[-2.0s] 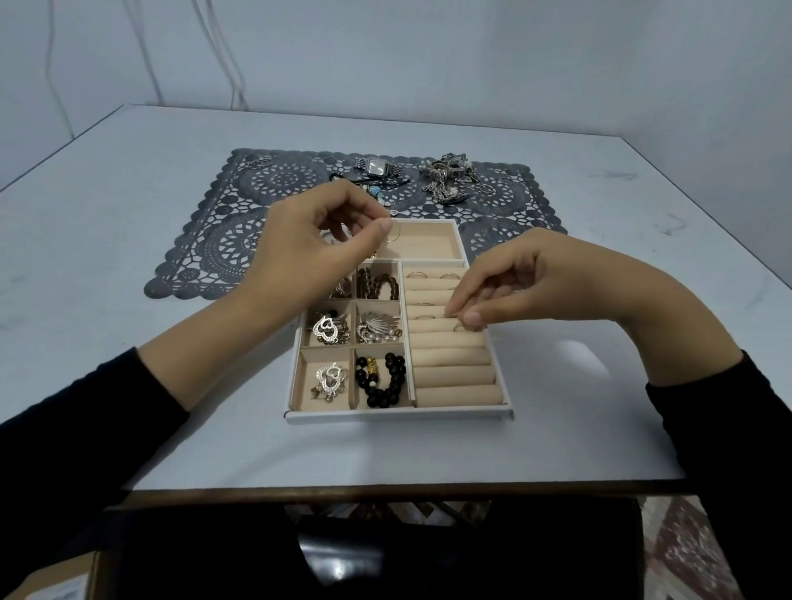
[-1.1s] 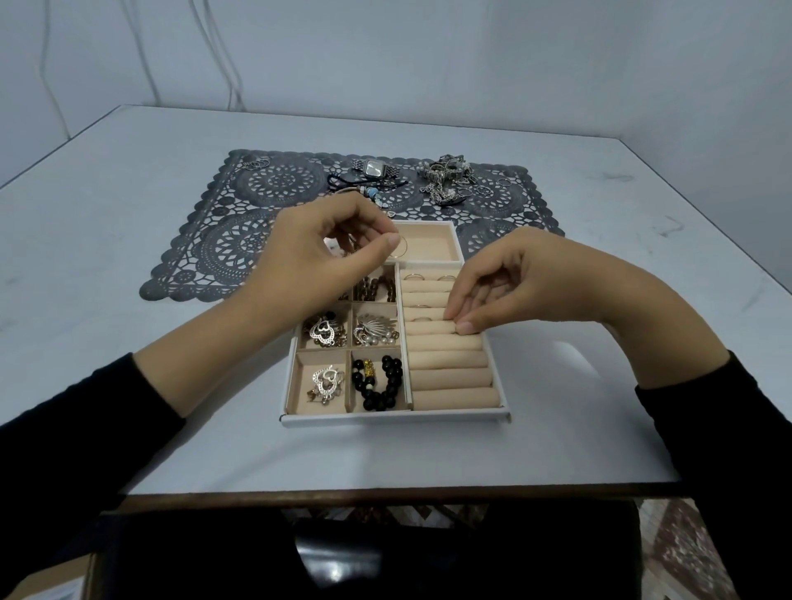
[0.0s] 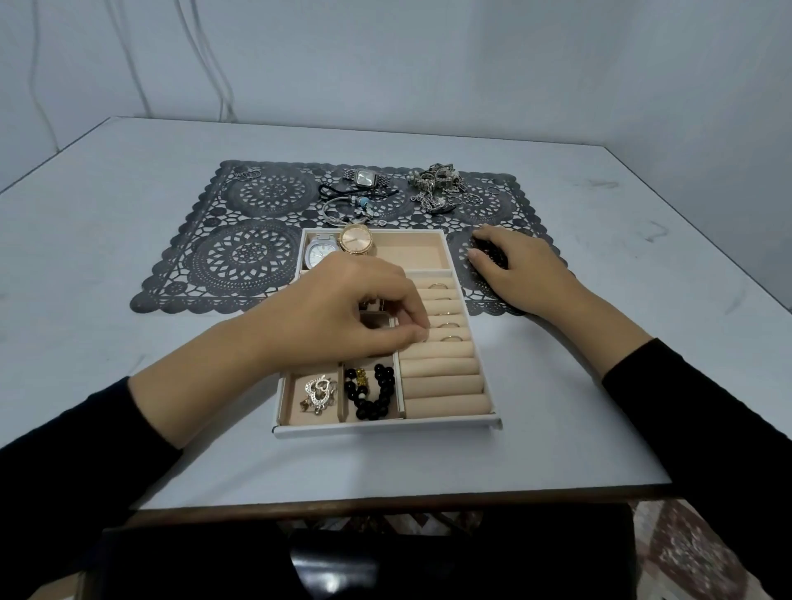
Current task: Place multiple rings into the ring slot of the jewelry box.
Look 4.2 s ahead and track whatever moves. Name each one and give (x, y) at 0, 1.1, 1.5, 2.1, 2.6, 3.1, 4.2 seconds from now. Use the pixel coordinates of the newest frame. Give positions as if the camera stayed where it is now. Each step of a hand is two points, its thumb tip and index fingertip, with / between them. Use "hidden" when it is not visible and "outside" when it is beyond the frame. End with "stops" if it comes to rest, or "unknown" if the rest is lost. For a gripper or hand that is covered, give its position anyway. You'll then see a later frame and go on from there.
left hand: (425, 330)/(427, 322) (408, 293)/(422, 277) (290, 197)/(293, 185) (269, 187)/(262, 172) (290, 194)/(307, 185) (290, 190)/(291, 188) (303, 188)/(300, 189)
right hand: (473, 249)/(472, 232) (474, 243)/(474, 225) (483, 205)/(488, 190) (493, 193)/(487, 200) (491, 191)/(480, 183) (473, 202)/(480, 203) (486, 205)/(485, 202)

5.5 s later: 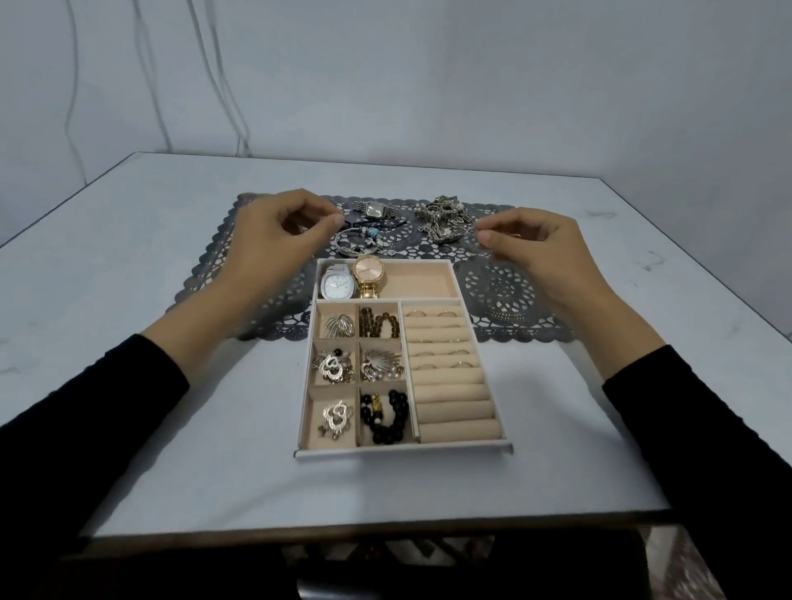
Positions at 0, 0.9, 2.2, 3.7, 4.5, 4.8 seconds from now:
thin gold ring: (474, 229) (465, 377) stops
thin gold ring: (343, 219) (411, 308) (426, 336) (432, 379) stops
left hand: (342, 218)/(339, 215) (406, 302)/(405, 296) (425, 328)/(424, 322) (438, 374)/(443, 361) (323, 229)/(336, 221) (280, 222)/(280, 211)
right hand: (480, 239)/(479, 225) (471, 372)/(460, 368) (494, 259)/(484, 253) (483, 277)/(482, 263) (485, 252)/(488, 237) (477, 235)/(480, 230)

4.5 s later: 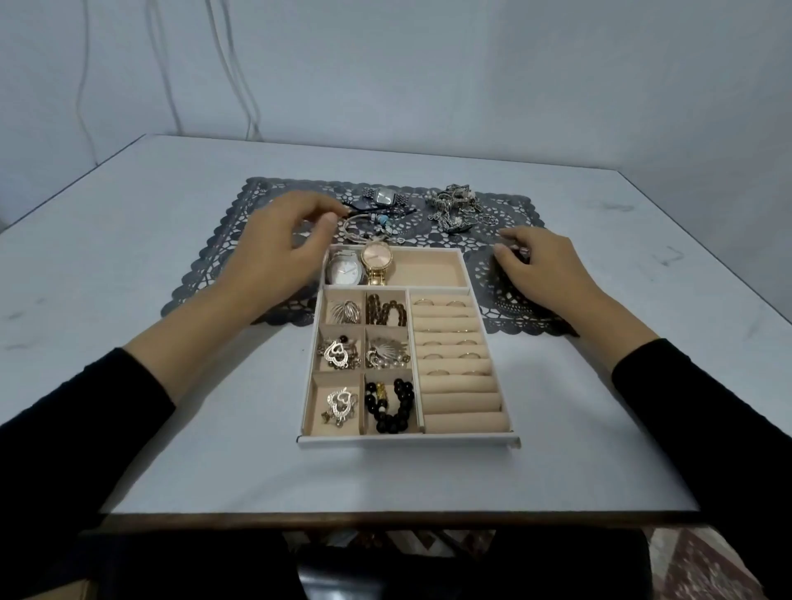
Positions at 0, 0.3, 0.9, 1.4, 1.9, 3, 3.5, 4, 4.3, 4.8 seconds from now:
thin gold ring: hidden hidden (484, 219) (484, 218) (492, 209) (469, 358) (476, 389) stops
thin gold ring: hidden hidden (326, 211) (325, 212) (318, 201) (425, 307) (426, 310) (426, 312) (425, 314) (438, 329)
left hand: (331, 215)/(345, 207) (288, 207)/(289, 197) (324, 209)/(324, 205) (322, 208)/(322, 202) (313, 202)/(313, 199) (424, 303)/(421, 295) (424, 305)/(419, 299) (426, 307)/(418, 299) (428, 308)/(419, 302) (437, 324)/(431, 318)
right hand: (496, 243)/(500, 228) (489, 225)/(492, 221) (484, 218)/(484, 219) (484, 220)/(486, 214) (499, 213)/(493, 208) (482, 360)/(475, 344) (483, 388)/(468, 386) (485, 387)/(468, 373) (482, 394)/(468, 382) (502, 261)/(495, 252)

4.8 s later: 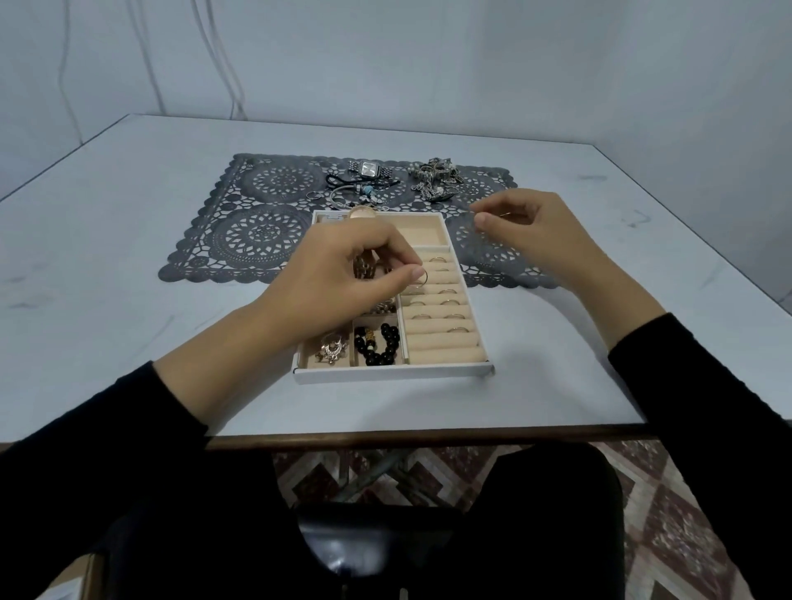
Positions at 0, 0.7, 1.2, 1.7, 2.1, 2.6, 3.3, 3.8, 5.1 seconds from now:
thin gold ring: (420, 276) (429, 326) (428, 329) stops
thin gold ring: hidden hidden hidden hidden hidden hidden (322, 190) (321, 192) (366, 207)
left hand: (418, 269)/(412, 265) (435, 322)/(433, 312) (429, 318)/(435, 313) (428, 327)/(437, 311) (348, 196)/(364, 191) (311, 183)/(311, 177) (321, 189)/(316, 186) (321, 190)/(312, 190) (363, 204)/(361, 201)
right hand: (479, 218)/(473, 210) (470, 238)/(470, 227) (472, 238)/(470, 228) (471, 238)/(469, 226) (475, 218)/(474, 203) (463, 185)/(461, 182) (450, 186)/(452, 186) (453, 189)/(457, 184) (453, 208)/(450, 193)

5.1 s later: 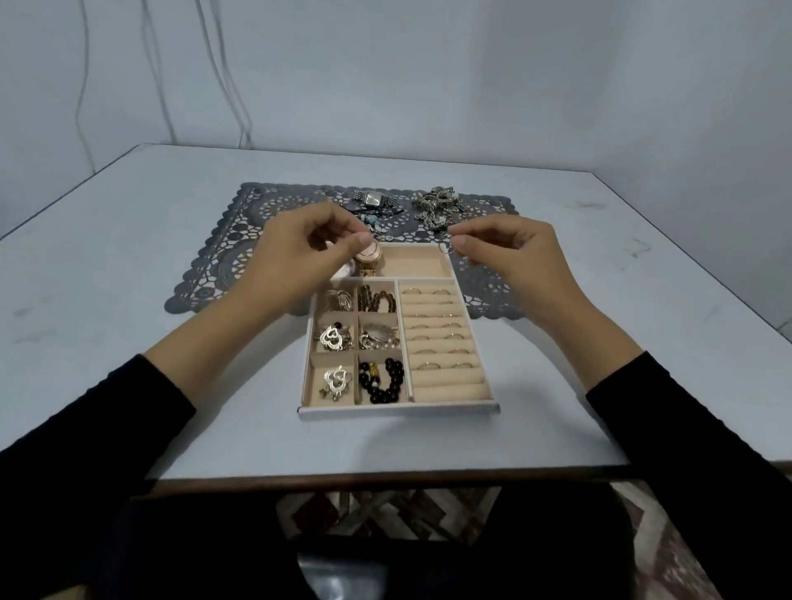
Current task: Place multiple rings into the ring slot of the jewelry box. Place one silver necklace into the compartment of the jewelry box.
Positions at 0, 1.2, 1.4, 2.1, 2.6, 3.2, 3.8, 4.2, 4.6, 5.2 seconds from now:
thin gold ring: (449, 235) (465, 373) (465, 373) (464, 376) stops
thin gold ring: (371, 241) (407, 313) (407, 314) (410, 318) (437, 358) (434, 376) (431, 377) (431, 377) (427, 387) (427, 387)
left hand: (368, 239)/(366, 235) (407, 307)/(403, 305) (406, 309)/(403, 305) (413, 314)/(410, 308) (445, 354)/(442, 344) (439, 371)/(450, 369) (434, 366)/(447, 367) (441, 375)/(446, 364) (410, 269)/(419, 268) (342, 202)/(359, 197)
right hand: (456, 243)/(453, 228) (472, 368)/(457, 362) (470, 368)/(453, 359) (474, 374)/(455, 361) (479, 255)/(476, 240) (474, 266)/(474, 257) (473, 268)/(473, 256) (473, 267)/(473, 253) (476, 252)/(474, 242) (438, 223)/(433, 211)

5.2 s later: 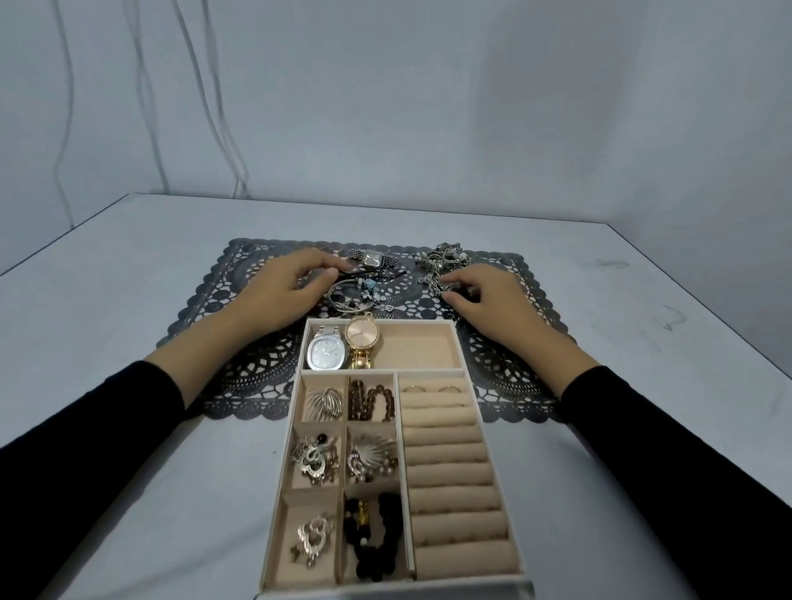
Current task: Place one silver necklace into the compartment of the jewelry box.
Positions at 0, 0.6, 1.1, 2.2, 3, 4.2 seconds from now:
left hand: (336, 271)/(355, 265) (339, 276)/(352, 270) (352, 288)/(360, 288) (346, 262)/(351, 262) (430, 282)/(437, 277) (410, 282)/(411, 282)
right hand: (445, 292)/(439, 277) (454, 281)/(450, 278) (452, 273)/(452, 260) (452, 287)/(451, 284) (453, 279)/(449, 279) (472, 270)/(470, 270)

